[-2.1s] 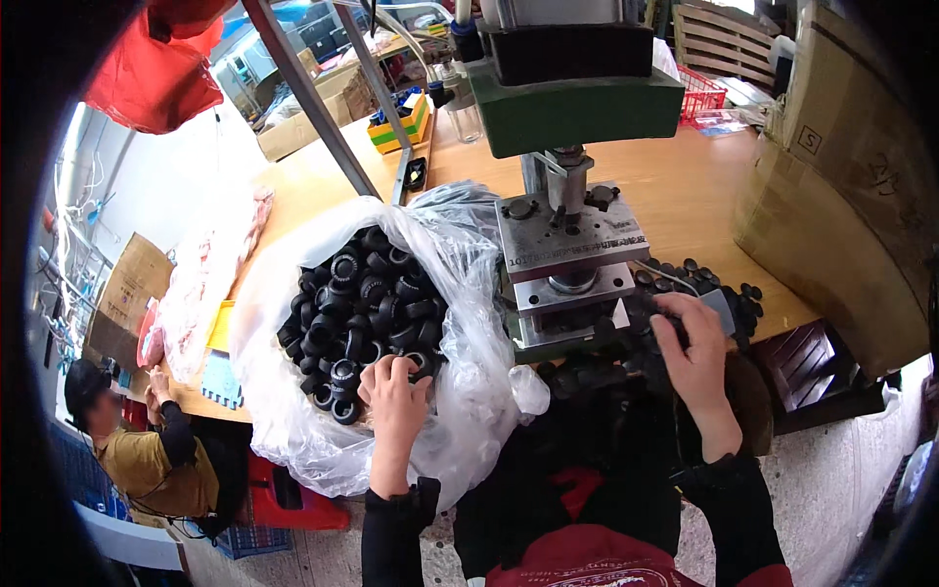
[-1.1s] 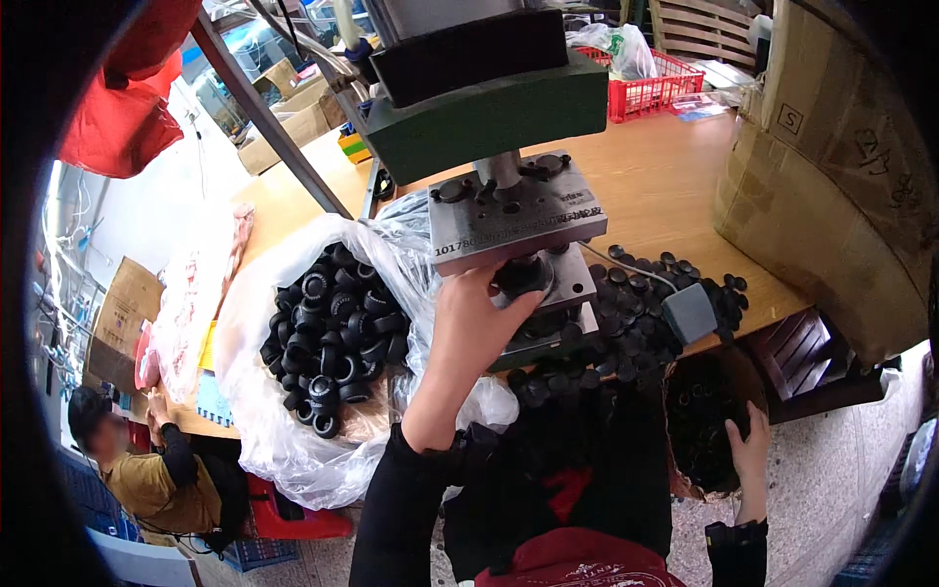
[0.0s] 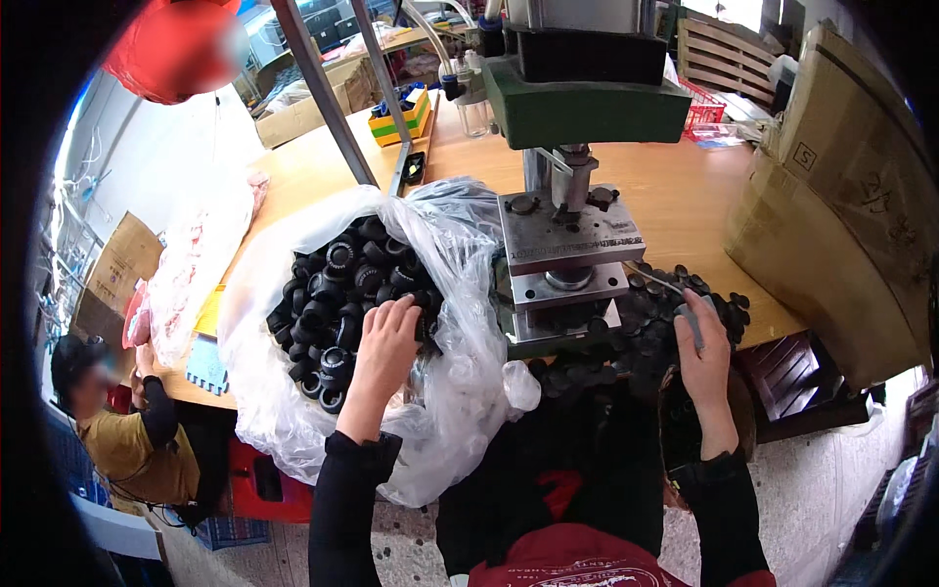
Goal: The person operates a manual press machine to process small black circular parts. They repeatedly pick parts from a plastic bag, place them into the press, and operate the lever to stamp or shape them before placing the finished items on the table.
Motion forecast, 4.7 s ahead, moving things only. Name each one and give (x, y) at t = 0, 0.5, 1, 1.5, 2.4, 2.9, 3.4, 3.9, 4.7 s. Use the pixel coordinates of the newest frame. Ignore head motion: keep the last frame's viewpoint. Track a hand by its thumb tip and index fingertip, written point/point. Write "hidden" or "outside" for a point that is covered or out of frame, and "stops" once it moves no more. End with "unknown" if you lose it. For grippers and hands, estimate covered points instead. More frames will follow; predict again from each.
black round rubber part: hidden (463, 337) (565, 267) (557, 261) (563, 268) (616, 305) hidden hidden hidden
black round rubber part: hidden hidden hidden hidden (416, 314) (527, 285) (542, 266) (564, 272) (562, 260)
black round rubber part: hidden hidden hidden hidden hidden hidden hidden (383, 304) (465, 313)
left hand: (413, 340)/(413, 305) (481, 363)/(460, 303) (583, 283)/(548, 249) (573, 276)/(546, 243) (404, 311)/(408, 287) (551, 300)/(522, 257) (575, 274)/(552, 245) (398, 312)/(382, 295) (454, 324)/(450, 294)
right hand: (681, 319)/(689, 294) (560, 265)/(585, 232) (713, 417)/(739, 393) (690, 351)/(701, 323) (603, 307)/(626, 265) (611, 321)/(637, 285) (727, 393)/(742, 369) (692, 327)/(700, 309) (554, 259)/(584, 231)

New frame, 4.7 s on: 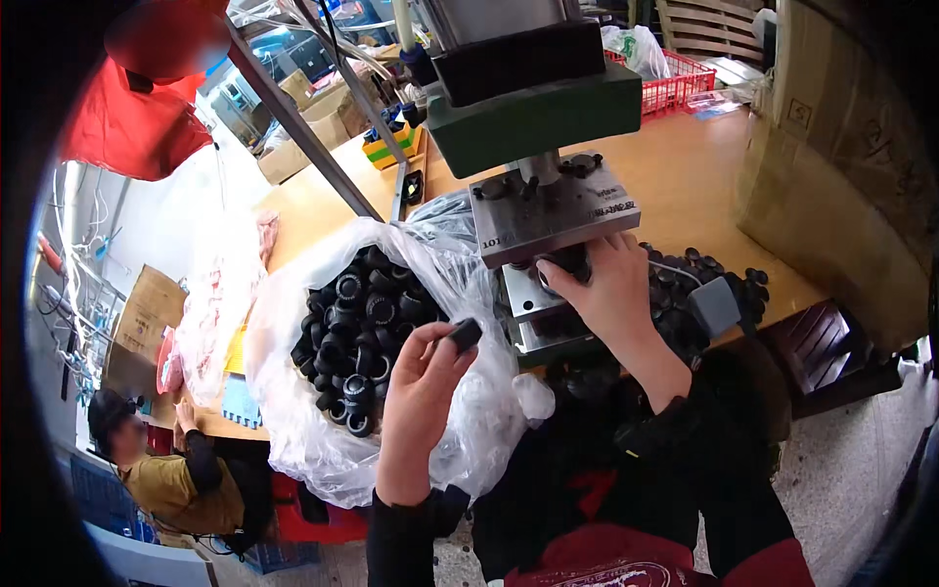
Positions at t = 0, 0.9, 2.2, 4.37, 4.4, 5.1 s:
black round rubber part: (464, 335) (548, 272) (569, 267) hidden hidden hidden
black round rubber part: hidden hidden (510, 304) (682, 340) (700, 350) hidden
black round rubber part: hidden hidden hidden (531, 287) (537, 283) (562, 274)
left hand: (453, 346)/(448, 317) (557, 285)/(520, 255) (507, 322)/(485, 285) (544, 311)/(514, 272) (548, 305)/(517, 267) (525, 305)/(491, 265)
right hand: (543, 268)/(569, 235) (706, 326)/(718, 297) (560, 286)/(584, 245) (661, 340)/(688, 303) (683, 356)/(710, 322) (695, 311)/(706, 288)

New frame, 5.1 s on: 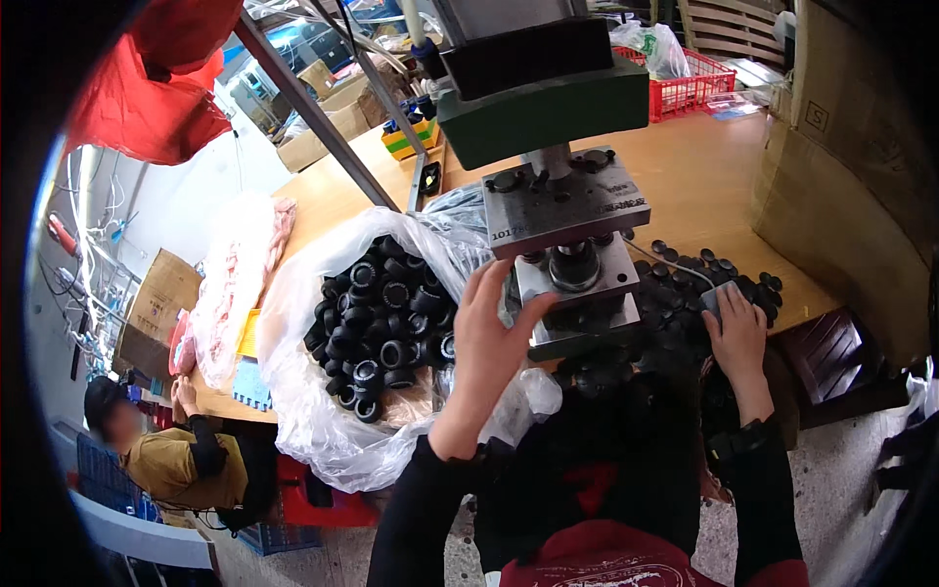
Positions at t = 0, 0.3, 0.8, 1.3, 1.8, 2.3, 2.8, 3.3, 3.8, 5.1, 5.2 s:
black round rubber part: (574, 264) (574, 264) (574, 264) (569, 251) (700, 348) hidden hidden hidden hidden hidden hidden
black round rubber part: hidden (422, 305) (415, 301) (488, 344) (556, 271) (561, 263) (570, 270) (570, 270) (604, 274) hidden hidden
black round rubber part: hidden hidden hidden hidden hidden hidden hidden (404, 326) (520, 304) (583, 275) (583, 275)
left hand: (535, 297)/(503, 256) (426, 311)/(403, 288) (432, 310)/(409, 282) (493, 372)/(467, 308) (558, 294)/(526, 260) (578, 282)/(537, 247) (404, 330)/(381, 322) (396, 331)/(393, 314) (524, 326)/(500, 279) (407, 362)/(378, 348) (405, 356)/(375, 340)
right hand: (708, 312)/(721, 289) (721, 319)/(725, 298) outside (541, 259)/(581, 227) (686, 359)/(714, 324) (729, 355)/(747, 316) (716, 321)/(725, 301) (627, 310)/(641, 266) (595, 300)/(622, 255) (710, 316)/(722, 290) (698, 315)/(708, 288)

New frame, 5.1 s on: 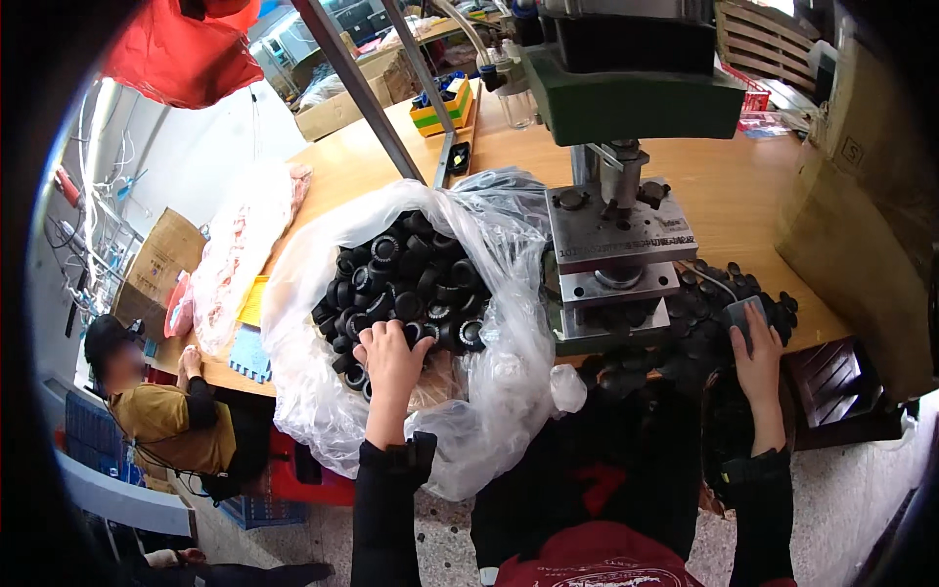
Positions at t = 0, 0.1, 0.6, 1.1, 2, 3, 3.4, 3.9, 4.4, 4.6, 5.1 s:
black round rubber part: (619, 273) (619, 273) (618, 260) (726, 377) hidden hidden hidden hidden hidden hidden hidden
black round rubber part: (412, 335) (406, 327) (514, 334) (610, 262) (618, 266) (629, 258) (738, 383) hidden hidden hidden hidden
black round rubber part: hidden hidden hidden hidden hidden (387, 328) (593, 268) (605, 261) (622, 270) (622, 270) (622, 260)
black round rubber part: hidden hidden hidden hidden hidden hidden hidden hidden (423, 355) (407, 344) (458, 324)
left hand: (428, 341)/(399, 324) (428, 335)/(397, 315) (525, 365)/(501, 300) (626, 284)/(592, 247) (578, 305)/(545, 266) (373, 338)/(377, 314) (613, 295)/(583, 247) (629, 269)/(597, 237) (436, 363)/(417, 339) (412, 350)/(403, 336) (444, 327)/(456, 304)
right hand: (735, 330)/(747, 307) (728, 327)/(739, 302) (597, 258)/(629, 231) (713, 396)/(745, 359) (732, 326)/(745, 308) (607, 255)/(635, 230) (725, 390)/(751, 365) (753, 376)/(764, 354) (744, 330)/(754, 309) (708, 337)/(723, 306) (612, 265)/(636, 228)

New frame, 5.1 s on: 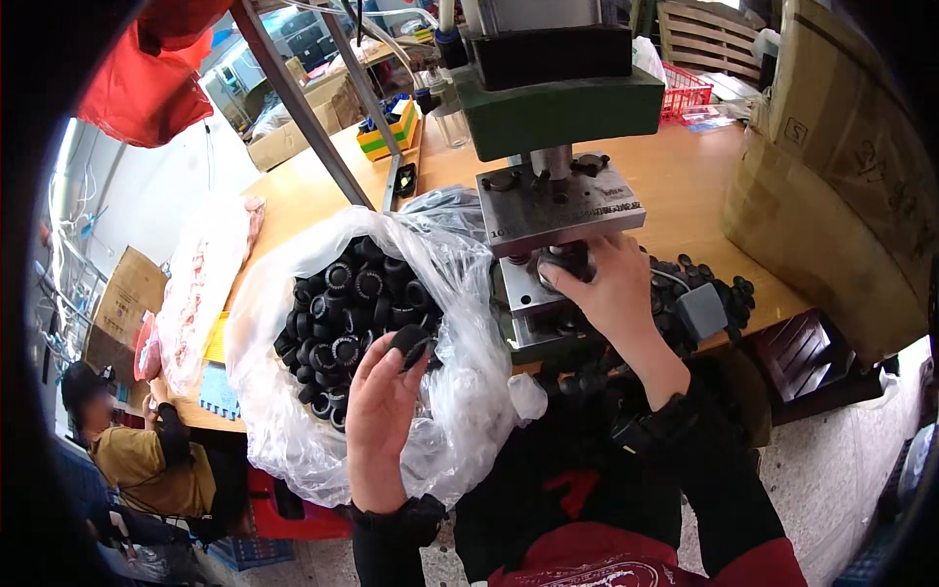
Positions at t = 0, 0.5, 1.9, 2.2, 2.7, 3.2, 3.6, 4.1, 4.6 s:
black round rubber part: (409, 345) (554, 267) (565, 262) hidden hidden hidden (555, 259) (674, 330) hidden
black round rubber part: hidden hidden hidden hidden hidden (506, 301) (466, 412) (495, 366) (542, 271)
left hand: (396, 348)/(405, 325) (569, 286)/(541, 244) (471, 331)/(453, 306) (415, 368)/(407, 343) (407, 343)/(380, 320) (476, 379)/(454, 324) (465, 447)/(446, 382) (508, 395)/(478, 336) (568, 284)/(537, 252)
right hand: (556, 270)/(576, 232) (733, 409)/(750, 384) (690, 314)/(703, 296) (665, 305)/(673, 272) unknown

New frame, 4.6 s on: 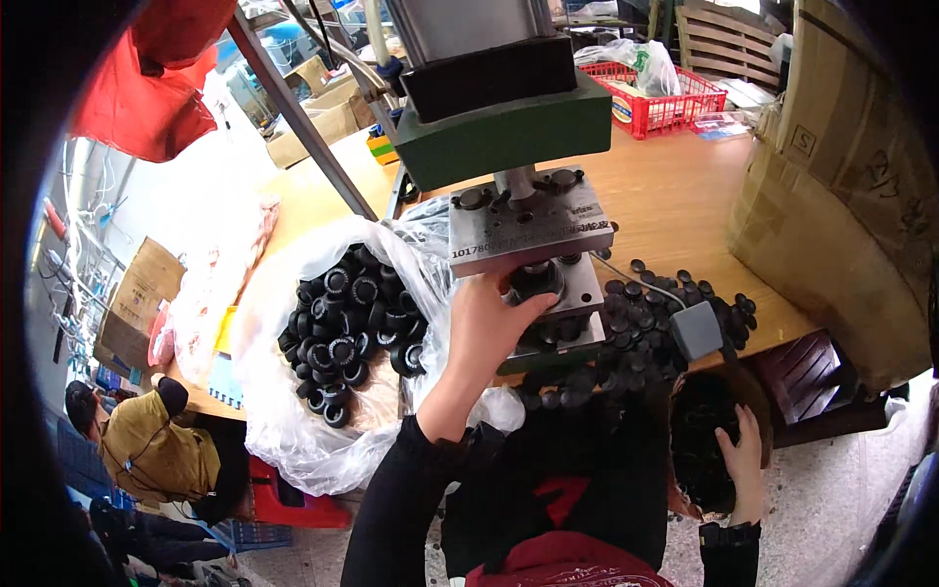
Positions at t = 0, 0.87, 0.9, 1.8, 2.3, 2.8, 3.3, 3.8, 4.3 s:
black round rubber part: (534, 282) (563, 282) (563, 282) (603, 250) hidden hidden hidden hidden hidden
black round rubber part: hidden hidden hidden (483, 326) (554, 261) (558, 262) (529, 286) stops
left hand: (546, 299)/(518, 266) (402, 372)/(399, 338) (405, 374)/(401, 340) (517, 341)/(502, 284) (574, 287)/(552, 245) (572, 283)/(548, 244) (466, 343)/(450, 315) (362, 384)/(355, 363) (435, 377)/(423, 361)
right hand: (720, 432)/(739, 402) (693, 336)/(705, 314) (694, 336)/(707, 313) (590, 265)/(611, 236) unknown

